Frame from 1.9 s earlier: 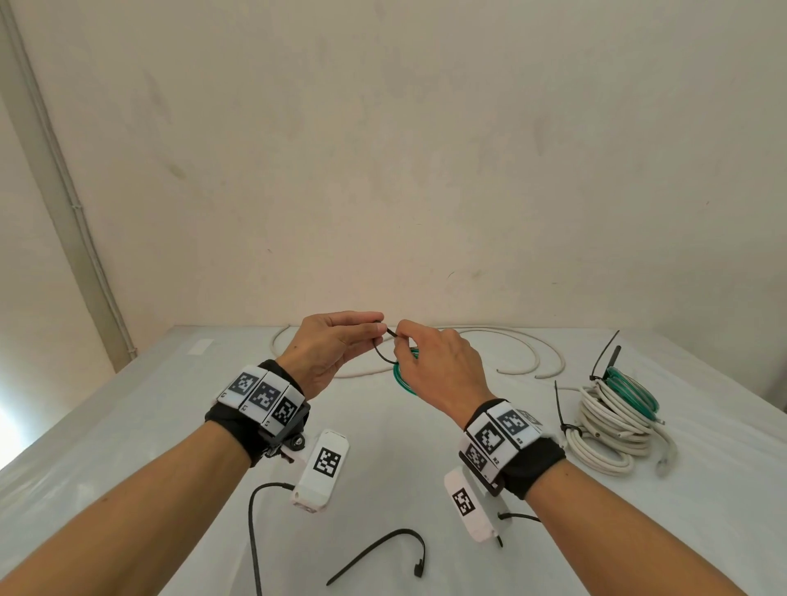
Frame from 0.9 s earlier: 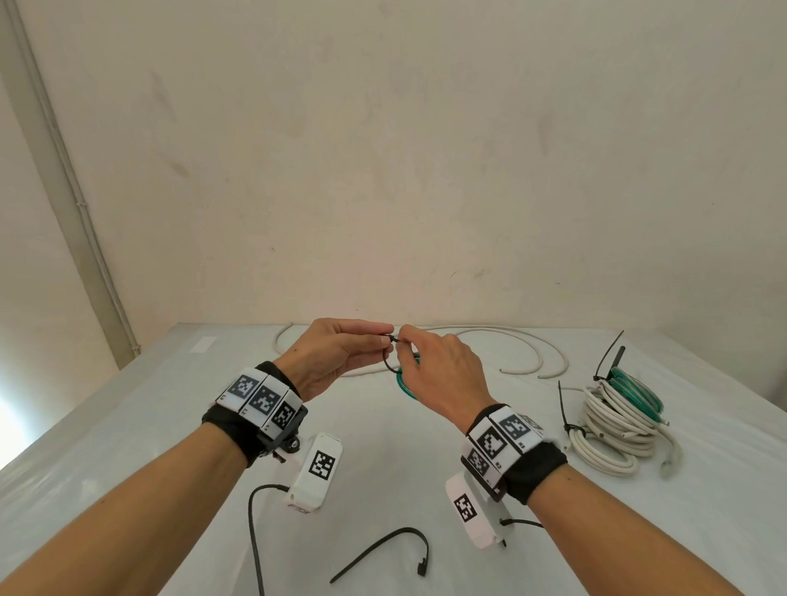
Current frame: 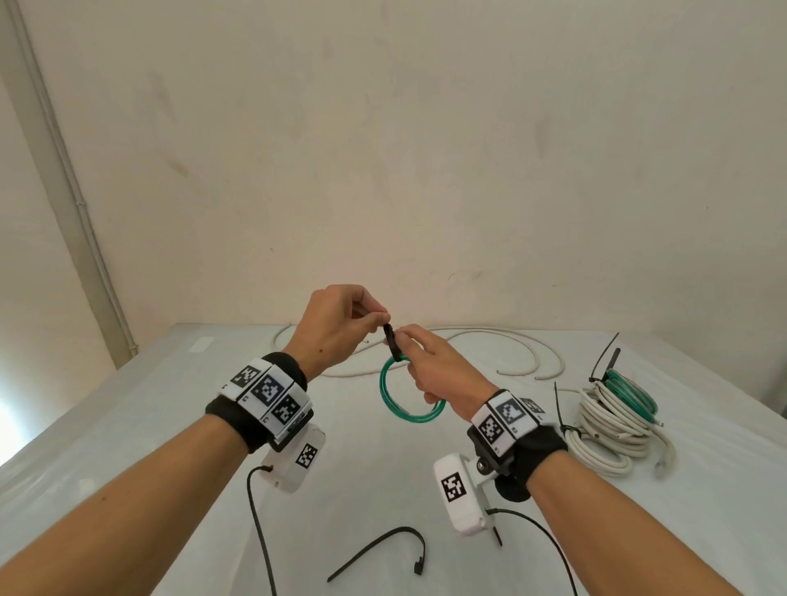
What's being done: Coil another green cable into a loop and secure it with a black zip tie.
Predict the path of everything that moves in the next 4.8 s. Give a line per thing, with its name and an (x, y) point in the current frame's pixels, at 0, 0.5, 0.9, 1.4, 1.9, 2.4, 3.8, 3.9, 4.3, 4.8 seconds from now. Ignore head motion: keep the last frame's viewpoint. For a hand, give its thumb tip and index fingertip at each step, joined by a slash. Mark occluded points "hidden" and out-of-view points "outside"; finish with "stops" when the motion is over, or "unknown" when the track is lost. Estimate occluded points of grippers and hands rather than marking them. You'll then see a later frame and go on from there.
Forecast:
small green cable coil: (411, 390) (411, 392) (404, 369) (408, 362) (408, 362) (413, 369) (413, 378) (416, 379) (426, 382) (447, 396)
black zip tie: (392, 342) (394, 353) (402, 303) (407, 296) (406, 300) (404, 300) (405, 321) (408, 339) (422, 336) (438, 356)
left hand: (385, 314)/(380, 318) (392, 323)/(388, 328) (405, 317)/(393, 317) (404, 318)/(415, 319) (407, 319)/(414, 320) (407, 316)/(412, 324) (407, 346)/(408, 334) (411, 350)/(413, 339) (421, 336)/(419, 337) (435, 350)/(437, 353)
right hand: (403, 330)/(388, 343) (395, 344)/(388, 348) (404, 323)/(393, 328) (411, 308)/(395, 310) (407, 308)/(399, 315) (410, 310)/(401, 319) (416, 338)/(417, 345) (418, 341)/(422, 349) (428, 343)/(417, 343) (443, 362)/(429, 377)

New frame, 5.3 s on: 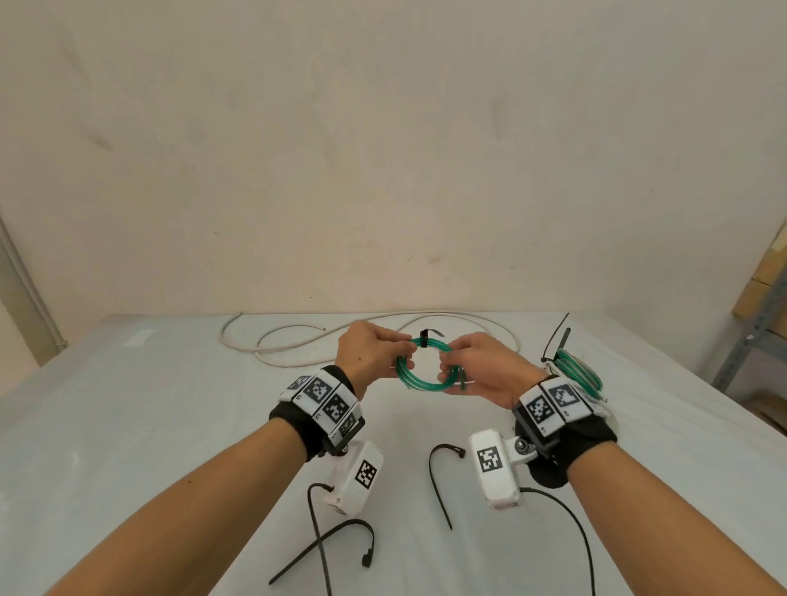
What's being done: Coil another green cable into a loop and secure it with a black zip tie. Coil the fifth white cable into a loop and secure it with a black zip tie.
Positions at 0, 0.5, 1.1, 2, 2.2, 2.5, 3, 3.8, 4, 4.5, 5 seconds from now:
small green cable coil: (428, 365) (465, 396) (451, 394) stops
black zip tie: (425, 337) (470, 375) (471, 380) (471, 380) hidden hidden hidden hidden hidden hidden hidden
white cable: (381, 321) (381, 321) (387, 306) (420, 262) (407, 263) (334, 307) (320, 310) (301, 300) (299, 311) (328, 298) (336, 294)
left hand: (412, 351)/(409, 348) (409, 380)/(408, 387) (378, 353)/(384, 363) (431, 312)/(429, 290) (427, 282)/(432, 289) (352, 249)/(352, 280) (306, 231)/(293, 260) (277, 214)/(288, 251) (271, 216)/(291, 249) (324, 266)/(345, 294) (349, 271)/(374, 295)
right hand: (440, 357)/(437, 361) (493, 387)/(495, 376) (468, 339)/(465, 343) (438, 269)/(443, 261) (408, 235)/(408, 222) (404, 230)/(401, 227) (336, 303)/(335, 309) (333, 306)/(369, 311) (335, 319)/(355, 348) (362, 301)/(362, 288) (362, 280)/(350, 270)

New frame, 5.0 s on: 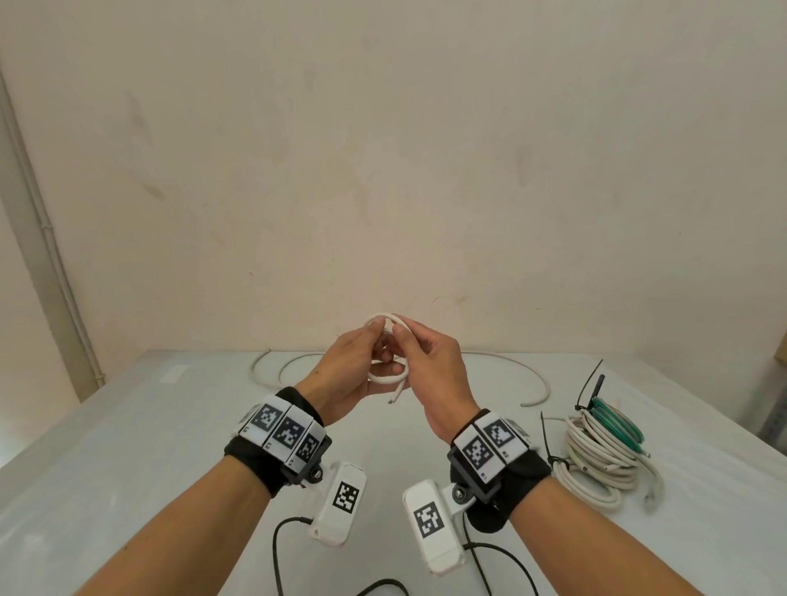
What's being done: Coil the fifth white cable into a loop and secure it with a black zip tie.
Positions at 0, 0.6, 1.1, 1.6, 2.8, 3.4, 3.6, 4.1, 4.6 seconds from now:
white cable: (389, 354) (396, 358) (397, 359) (388, 325) (376, 324) (386, 338) (382, 342) (377, 347) (375, 341)
left hand: (384, 318)/(408, 341) (395, 344)/(392, 330) (401, 307)/(400, 352) (387, 319)/(396, 326) (360, 311)/(364, 309) (369, 339)/(370, 336) (367, 349)/(379, 343) (352, 348)/(356, 338) (352, 339)/(340, 331)
right hand: (397, 327)/(385, 317) (404, 305)/(378, 325) (414, 288)/(401, 342) (422, 284)/(418, 311) (391, 330)/(380, 339) (404, 323)/(386, 327) (395, 324)/(375, 325) (397, 312)/(390, 323) (394, 294)/(392, 324)

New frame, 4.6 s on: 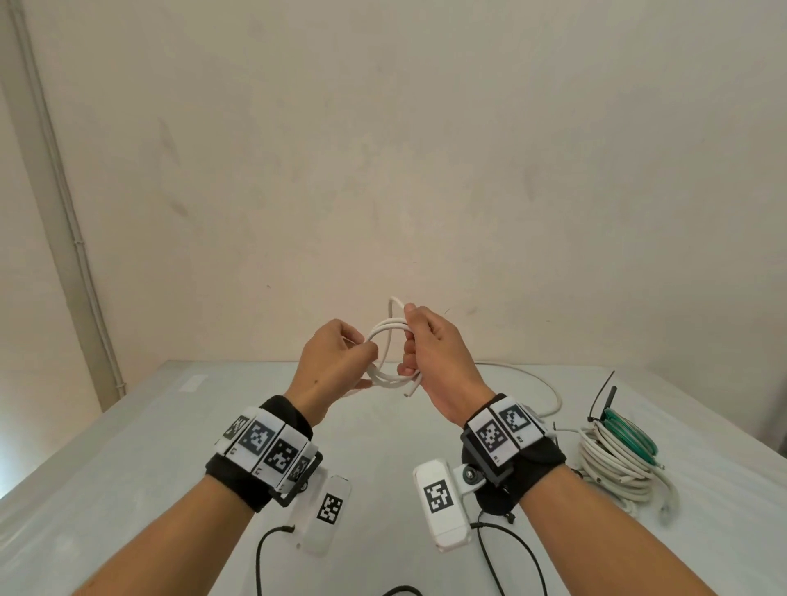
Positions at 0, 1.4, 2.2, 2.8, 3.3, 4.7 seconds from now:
white cable: (392, 351) (380, 337) (405, 359) (411, 389) (427, 373) (410, 360)
left hand: (369, 349)/(358, 342) (376, 307)/(385, 314) (396, 355)/(390, 351) (367, 301)/(388, 317) (379, 341)/(402, 331) (410, 351)/(408, 378)
right hand: (410, 306)/(408, 335) (402, 294)/(387, 341) (415, 305)/(415, 338) (382, 343)/(404, 365) (425, 316)/(432, 354) (428, 308)/(427, 347)

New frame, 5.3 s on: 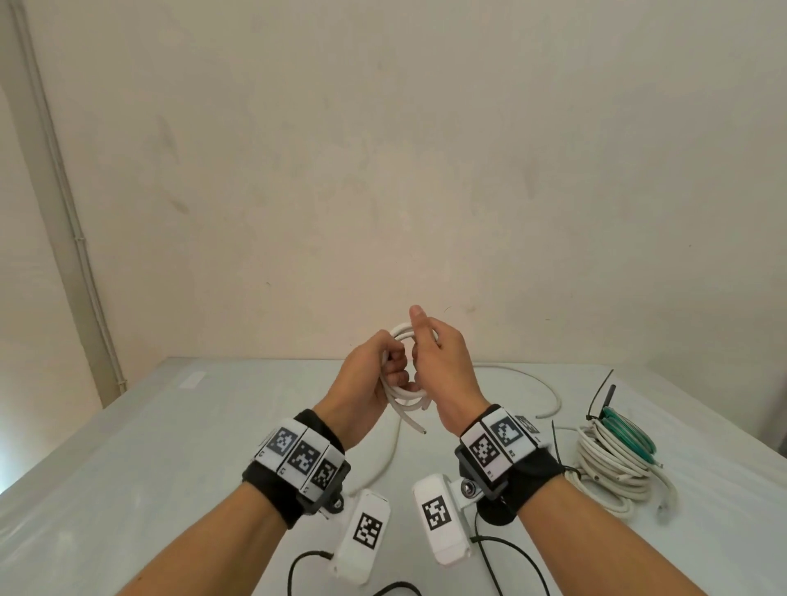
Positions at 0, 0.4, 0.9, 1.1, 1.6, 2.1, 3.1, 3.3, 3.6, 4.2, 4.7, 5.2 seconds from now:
white cable: (405, 371) (393, 368) (364, 389) (351, 400) (353, 413) (350, 411) (367, 409) (369, 411) (375, 410) (379, 407) (378, 402) (378, 397)
black zip tie: (396, 585) (396, 585) (396, 585) (396, 585) outside (389, 511) (395, 366) (395, 366) (393, 363) (389, 371) (396, 370) (391, 357)
left hand: (401, 348)/(395, 357) (388, 316)/(380, 343) (364, 347)/(347, 365) (351, 358)/(335, 372) (358, 370)/(339, 383) (352, 369)/(333, 382) (348, 365)/(364, 394) (367, 364)/(375, 384) (379, 354)/(386, 369) (383, 347)/(390, 357) (392, 349)/(398, 352) (386, 343)/(392, 347)
right hand: (417, 305)/(413, 348) (411, 310)/(396, 339) (389, 348)/(387, 370) (375, 430)/(397, 436) (381, 584)/(377, 569) (396, 509)/(398, 503) (379, 374)/(385, 374) (378, 375)/(384, 376) (403, 340)/(382, 365) (395, 356)/(392, 368) (401, 352)/(397, 367) (395, 348)/(384, 350)

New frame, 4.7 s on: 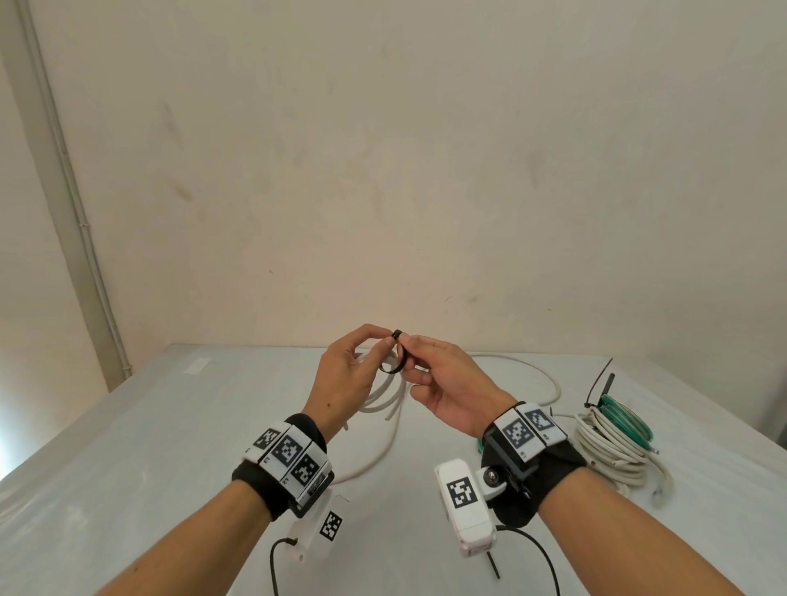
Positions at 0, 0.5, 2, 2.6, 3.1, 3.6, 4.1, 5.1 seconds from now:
white cable: (379, 386) (378, 382) (389, 381) (397, 382) (398, 392) (398, 395) (416, 397) (433, 377)
black zip tie: (396, 351) (391, 339) (402, 320) (409, 308) (405, 322) (404, 335) (419, 327) (409, 312)
left hand: (393, 334)/(399, 337) (387, 328)/(393, 333) (403, 328)/(403, 349) (406, 334)/(423, 336) (398, 361)/(412, 353) (384, 358)/(385, 357) (420, 350)/(425, 356) (419, 337)/(428, 334)
right hand: (401, 337)/(398, 351) (396, 333)/(385, 336) (411, 291)/(408, 293) (416, 277)/(410, 277) (404, 322)/(397, 319) (403, 334)/(396, 335) (419, 317)/(412, 317) (442, 366)/(427, 356)

